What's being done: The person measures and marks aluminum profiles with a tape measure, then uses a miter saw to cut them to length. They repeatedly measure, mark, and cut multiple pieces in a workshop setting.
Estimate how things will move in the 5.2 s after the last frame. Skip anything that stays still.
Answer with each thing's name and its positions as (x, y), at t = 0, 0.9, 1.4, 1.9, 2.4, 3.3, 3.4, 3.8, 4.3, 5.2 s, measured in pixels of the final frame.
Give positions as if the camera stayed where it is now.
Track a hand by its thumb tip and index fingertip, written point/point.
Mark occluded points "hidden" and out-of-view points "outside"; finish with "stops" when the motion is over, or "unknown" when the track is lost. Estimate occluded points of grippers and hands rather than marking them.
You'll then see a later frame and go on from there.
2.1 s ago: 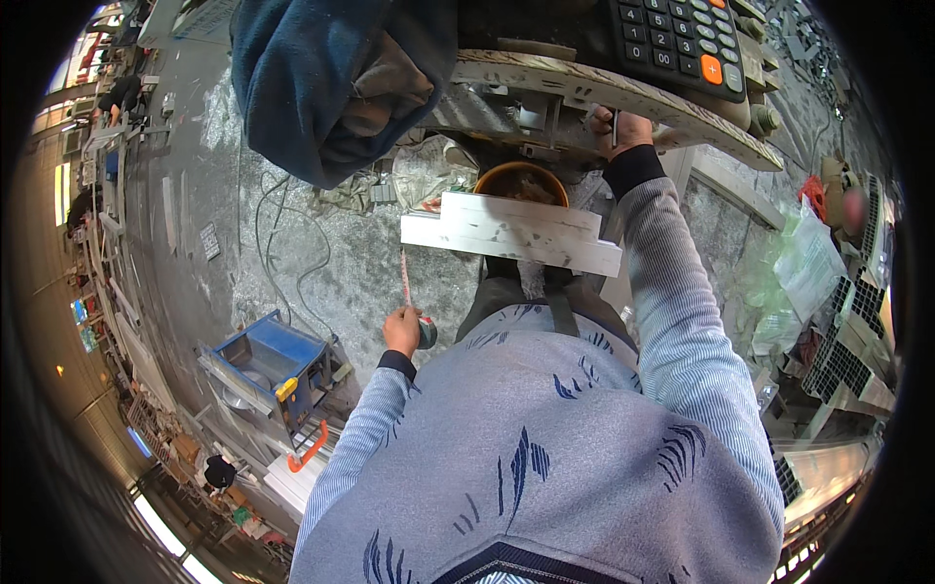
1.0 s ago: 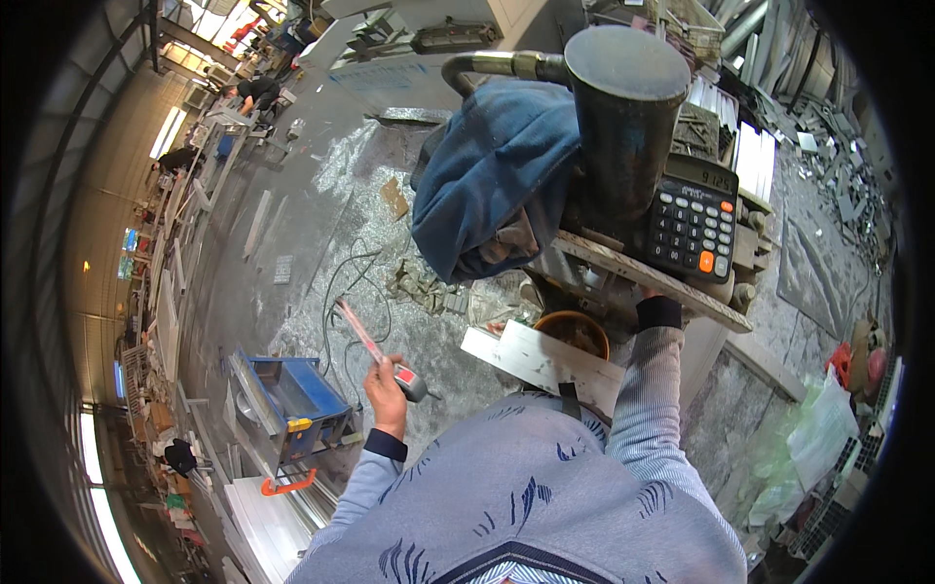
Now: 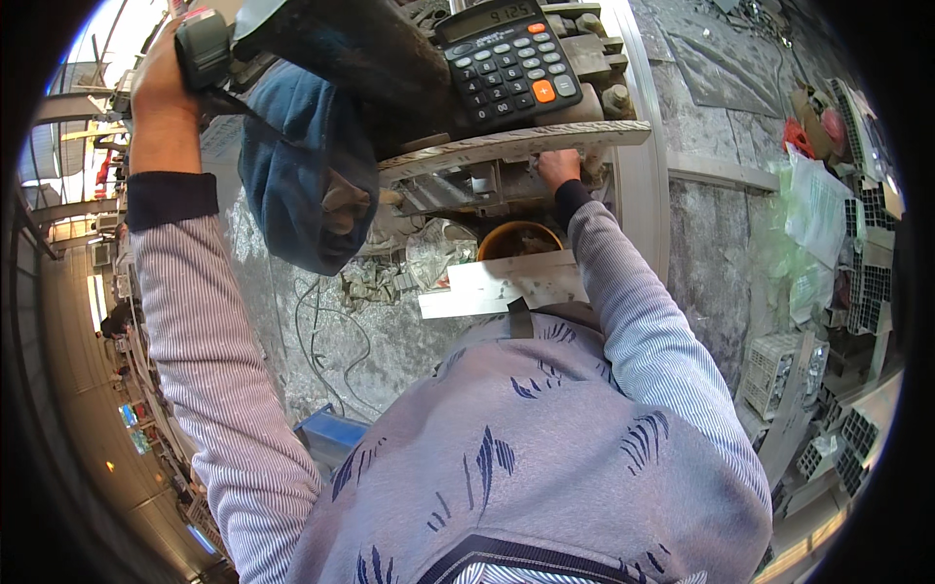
gray and red tape measure: (203, 48) (188, 58) (197, 53) outside outside outside outside outside outside outside
left hand: (180, 23)/(202, 12) (183, 24)/(198, 17) (177, 21)/(201, 11) outside/(245, 5) outside outside stops
right hand: (536, 155)/(544, 158) (525, 144)/(526, 144) (528, 155)/(529, 148) (563, 132)/(561, 140) (564, 120)/(565, 133) (562, 135)/(568, 141) (564, 132)/(571, 138) (562, 129)/(564, 137) (553, 119)/(561, 135) (551, 117)/(561, 137)

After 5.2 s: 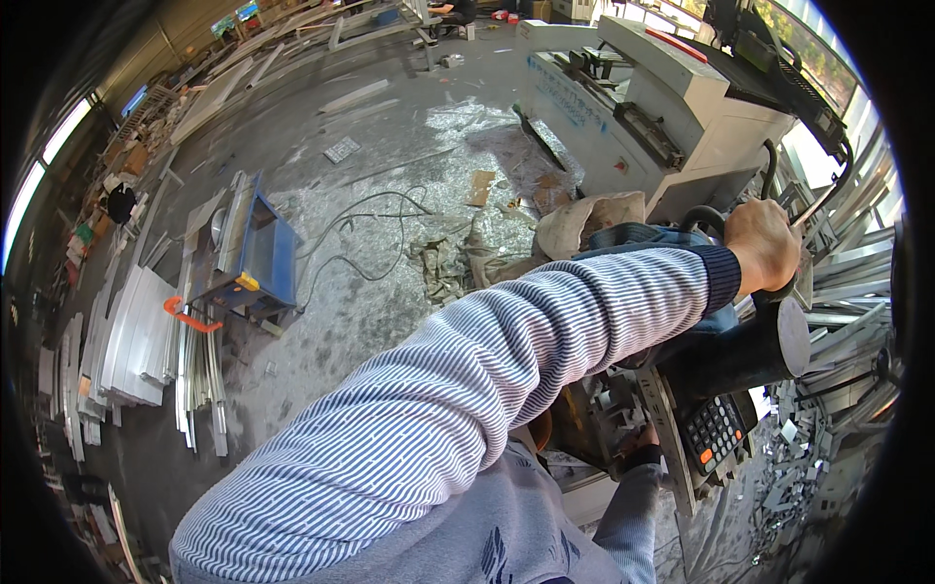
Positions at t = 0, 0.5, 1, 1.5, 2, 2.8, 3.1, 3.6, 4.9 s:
gray and red tape measure: (777, 288) (775, 283) (773, 274) (767, 259) (757, 238) hidden hidden hidden hidden
thin gray marking pen: hidden hidden hidden hidden (585, 486) (728, 497) (750, 459) (752, 458) (728, 418)
left hand: (791, 231)/(780, 240) (786, 230)/(775, 236) (783, 227)/(768, 228) (779, 214)/(764, 217) (764, 204)/(763, 187) (761, 199)/(758, 193) (763, 202)/(760, 195) (763, 200)/(759, 193) (786, 206)/(772, 208)
right hand: (650, 418)/(638, 432) (651, 424)/(640, 429) (645, 419)/(636, 422) (641, 421)/(634, 421) (594, 486)/(585, 478) (713, 497)/(722, 477) (734, 462)/(742, 437) (733, 464)/(746, 437) (709, 440)/(711, 413)

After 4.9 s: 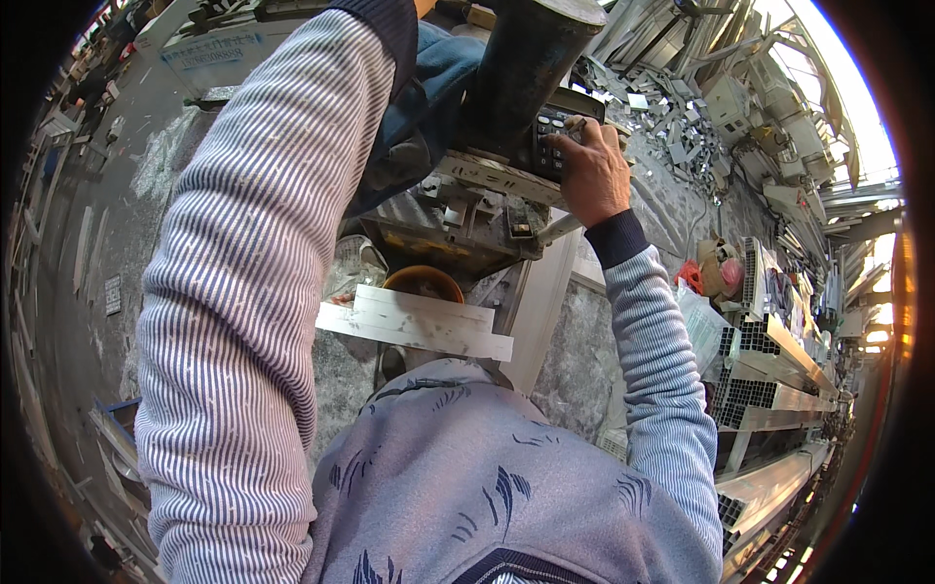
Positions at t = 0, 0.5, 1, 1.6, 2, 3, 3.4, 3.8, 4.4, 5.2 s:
thin gray marking pen: (573, 127) (576, 152) (633, 148) (613, 134) (596, 143) (645, 169) (630, 150) (620, 148) (597, 135) (641, 173)
right hand: (575, 158)/(553, 137) (566, 182)/(549, 165) (621, 168)/(609, 148) (594, 157)/(586, 141) (581, 171)/(569, 155) (620, 186)/(611, 165) (608, 173)/(597, 154) (599, 174)/(591, 157) (576, 162)/(564, 144) (613, 191)/(605, 169)

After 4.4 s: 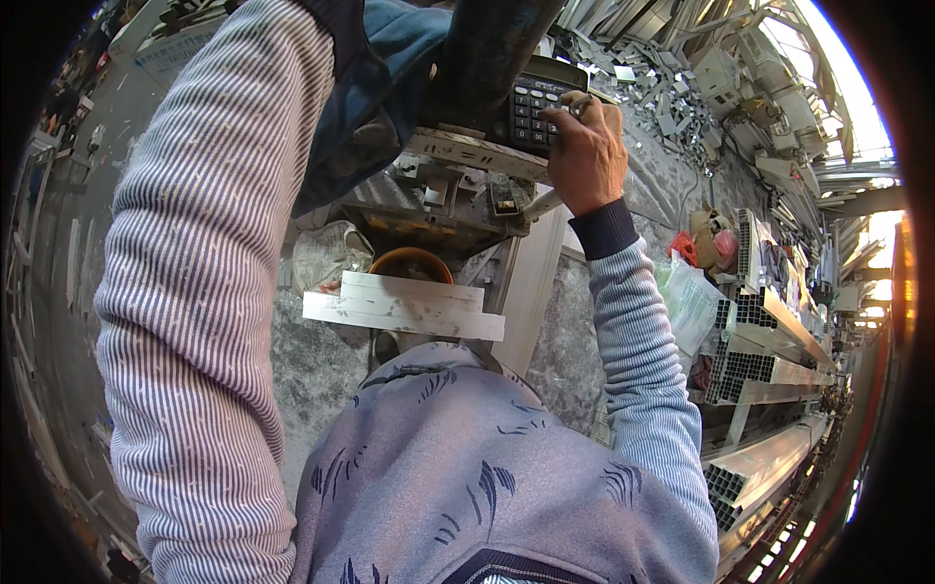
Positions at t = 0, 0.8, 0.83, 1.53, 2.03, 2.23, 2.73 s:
thin gray marking pen: (580, 105) (629, 143) (630, 145) (517, 317) (505, 352) (500, 345) hidden
right hand: (558, 134)/(545, 116) (599, 163)/(590, 141) (601, 164)/(592, 140) (509, 318)/(508, 304) (494, 355)/(493, 337) (488, 349)/(485, 332) (450, 222)/(447, 214)

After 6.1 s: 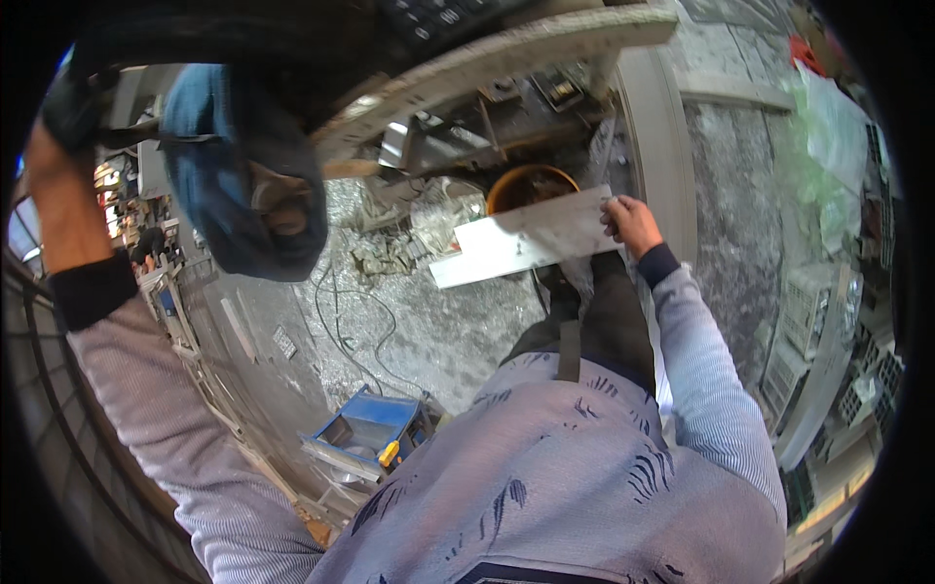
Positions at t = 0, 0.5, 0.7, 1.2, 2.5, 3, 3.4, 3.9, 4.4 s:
gray and red tape measure: hidden (159, 54) (183, 31) hidden hidden hidden hidden hidden (121, 270)
thin gray marking pen: hidden (259, 134) (275, 78) hidden (296, 124) (296, 124) (296, 124) (296, 124) hidden
short flat aluminum strip: (532, 215) (532, 215) (532, 215) (532, 215) (536, 215) (537, 217) (536, 207) (565, 201) (601, 220)
right hand: (608, 205)/(600, 208) (353, 190)/(302, 188) (346, 115)/(315, 106) (360, 115)/(351, 106) (615, 220)/(618, 210) (596, 212)/(602, 204) (601, 214)/(609, 208) (628, 190)/(635, 175) (675, 203)/(674, 206)

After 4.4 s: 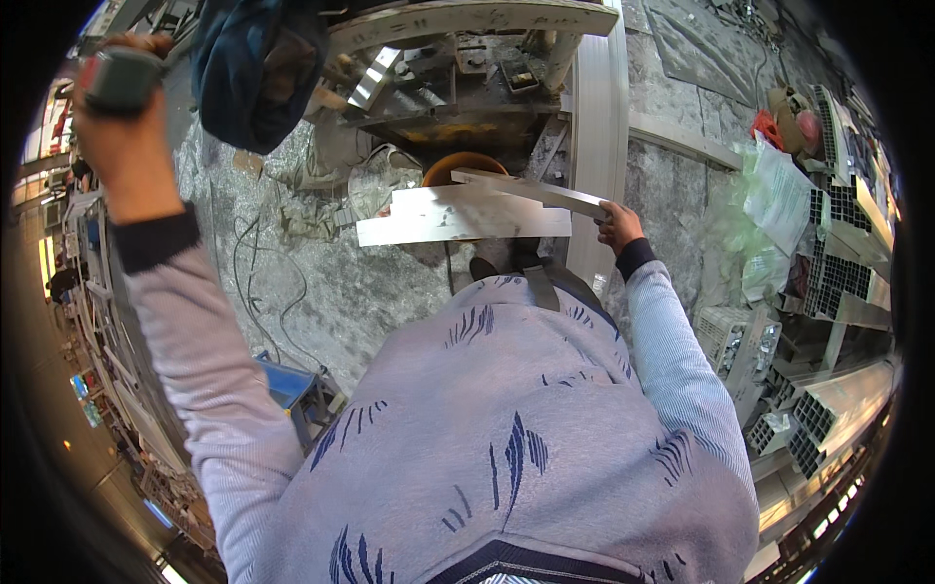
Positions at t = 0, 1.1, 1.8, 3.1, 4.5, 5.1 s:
gray and red tape measure: (120, 80) (395, 362) (456, 341) (469, 335) (446, 270) (447, 248)
short flat aluminum strip: (530, 191) (449, 254) (456, 210) (453, 183) (448, 132) (445, 114)
left hand: (82, 72)/(116, 44) (386, 334)/(402, 337) (451, 319)/(464, 323) (451, 308)/(467, 310) (425, 241)/(443, 246) (424, 213)/(443, 220)
right hand: (600, 202)/(599, 206) (530, 158)/(516, 142) (458, 150)/(459, 149) (461, 154)/(454, 136) (456, 169)/(456, 155) (461, 131)/(459, 125)

